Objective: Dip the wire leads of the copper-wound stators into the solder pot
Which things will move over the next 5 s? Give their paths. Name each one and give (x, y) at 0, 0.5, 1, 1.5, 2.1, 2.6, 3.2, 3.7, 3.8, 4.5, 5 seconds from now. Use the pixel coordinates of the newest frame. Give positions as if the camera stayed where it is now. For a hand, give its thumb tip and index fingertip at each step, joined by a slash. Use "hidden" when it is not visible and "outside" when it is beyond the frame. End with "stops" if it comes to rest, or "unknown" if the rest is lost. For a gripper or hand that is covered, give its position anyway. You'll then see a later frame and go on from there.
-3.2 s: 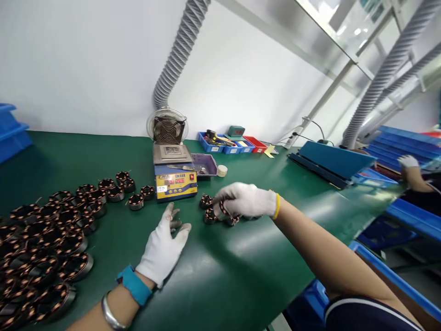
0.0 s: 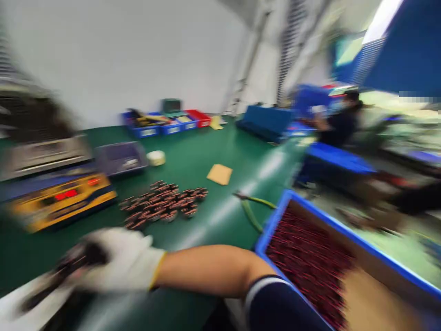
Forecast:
copper-wound stator: hidden (95, 249) (91, 249) (92, 249) (105, 175) (71, 117) (77, 118) (53, 248) (47, 253) (89, 118) (84, 128)

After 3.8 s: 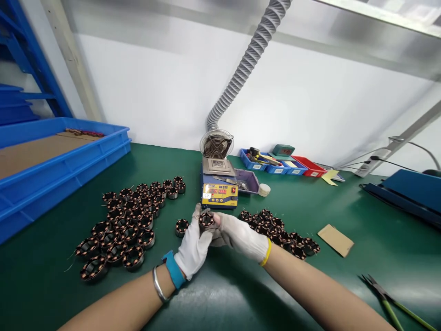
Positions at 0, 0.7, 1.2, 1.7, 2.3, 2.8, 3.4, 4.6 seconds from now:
copper-wound stator: (207, 221) (232, 151) (226, 155) (228, 149) (240, 157) (288, 256) hidden hidden
copper-wound stator: (182, 227) (182, 227) (182, 227) (182, 227) (182, 227) (182, 227) (182, 227) (205, 235)
left hand: (209, 228)/(201, 204) (224, 241)/(219, 216) (224, 240)/(219, 216) (224, 240)/(219, 217) (222, 239)/(220, 217) (214, 238)/(203, 210) (203, 243)/(190, 215) (201, 240)/(202, 222)
right hand: (208, 218)/(206, 223) (226, 155)/(229, 151) (221, 158)/(223, 154) (224, 154)/(225, 150) (234, 159)/(233, 156) (294, 260)/(291, 255) (200, 261)/(201, 226) (207, 241)/(205, 221)

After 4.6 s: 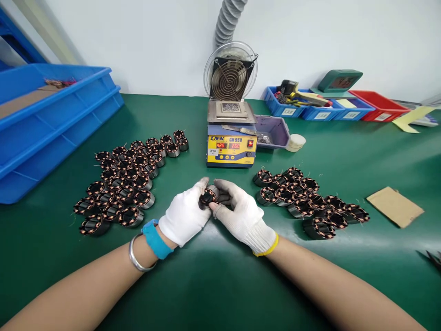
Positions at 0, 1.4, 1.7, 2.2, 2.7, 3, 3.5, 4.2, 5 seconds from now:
copper-wound stator: (209, 197) (212, 191) (213, 191) (249, 91) (244, 90) (246, 83) (241, 86) (222, 149) (245, 107)
left hand: (206, 201)/(208, 182) (206, 183)/(200, 194) (182, 167)/(186, 182) (212, 183)/(211, 188) (217, 189)/(218, 193) (217, 189)/(218, 192) (218, 190)/(218, 193) (209, 180)/(199, 160) (214, 190)/(205, 165)
right hand: (213, 203)/(212, 181) (217, 199)/(218, 178) (219, 199)/(219, 179) (240, 100)/(242, 83) (237, 100)/(238, 89) (236, 92)/(241, 81) (235, 101)/(234, 87) (209, 145)/(210, 131) (235, 105)/(239, 100)

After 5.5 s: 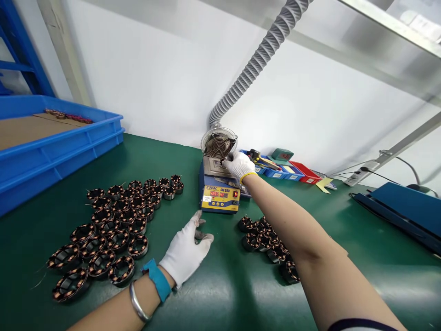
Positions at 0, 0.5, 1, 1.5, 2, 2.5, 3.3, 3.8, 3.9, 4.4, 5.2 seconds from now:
copper-wound stator: (229, 158) (231, 156) (235, 159) (260, 257) hidden hidden hidden hidden hidden hidden hidden
copper-wound stator: hidden hidden hidden hidden hidden (193, 270) (209, 240) (208, 237) stops
flat metal scraper: (227, 182) (227, 182) (227, 182) (227, 182) (227, 182) (227, 182) (230, 177) (230, 164) (230, 165) (226, 161) (224, 163)
left hand: (208, 236)/(201, 212) (208, 236)/(202, 213) (208, 234)/(202, 213) (209, 236)/(200, 213) (194, 246)/(188, 232) (189, 265)/(189, 262) (207, 242)/(208, 241) stops
right hand: (224, 161)/(226, 158) (225, 159)/(228, 157) (234, 156)/(232, 161) (262, 254)/(254, 248) (207, 307)/(190, 290) (208, 264)/(201, 242) (238, 183)/(233, 176) (234, 165)/(233, 163) (235, 167)/(233, 165) (230, 164)/(228, 161) (229, 164)/(227, 161)

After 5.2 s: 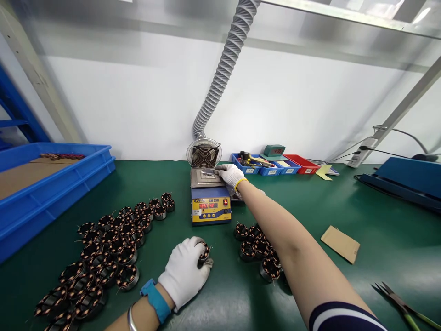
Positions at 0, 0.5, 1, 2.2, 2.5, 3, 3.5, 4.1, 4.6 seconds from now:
flat metal scraper: (212, 172) (213, 171) (212, 174) (223, 162) (218, 161) (215, 165) (216, 168) (215, 170) (215, 173)
right hand: (217, 172)/(215, 169) (220, 171)/(216, 168) (221, 174)/(217, 171) (225, 165)/(222, 162) (222, 163)/(217, 160) (221, 166)/(219, 161) (223, 168)/(220, 165) (226, 170)/(224, 168) (220, 169)/(222, 169)

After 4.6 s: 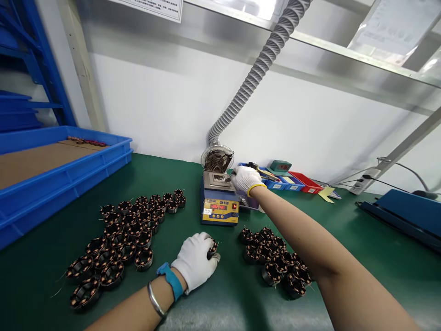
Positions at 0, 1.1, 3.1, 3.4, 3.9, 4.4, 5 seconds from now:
flat metal scraper: (227, 177) (214, 174) hidden (260, 197) (224, 193) stops
left hand: (215, 254)/(212, 251) (216, 254)/(212, 251) (212, 252)/(210, 250) (211, 251)/(210, 250) (219, 253)/(205, 227) (215, 253)/(212, 240) (211, 259)/(212, 235)
right hand: (233, 175)/(233, 175) (218, 168)/(219, 168) unknown

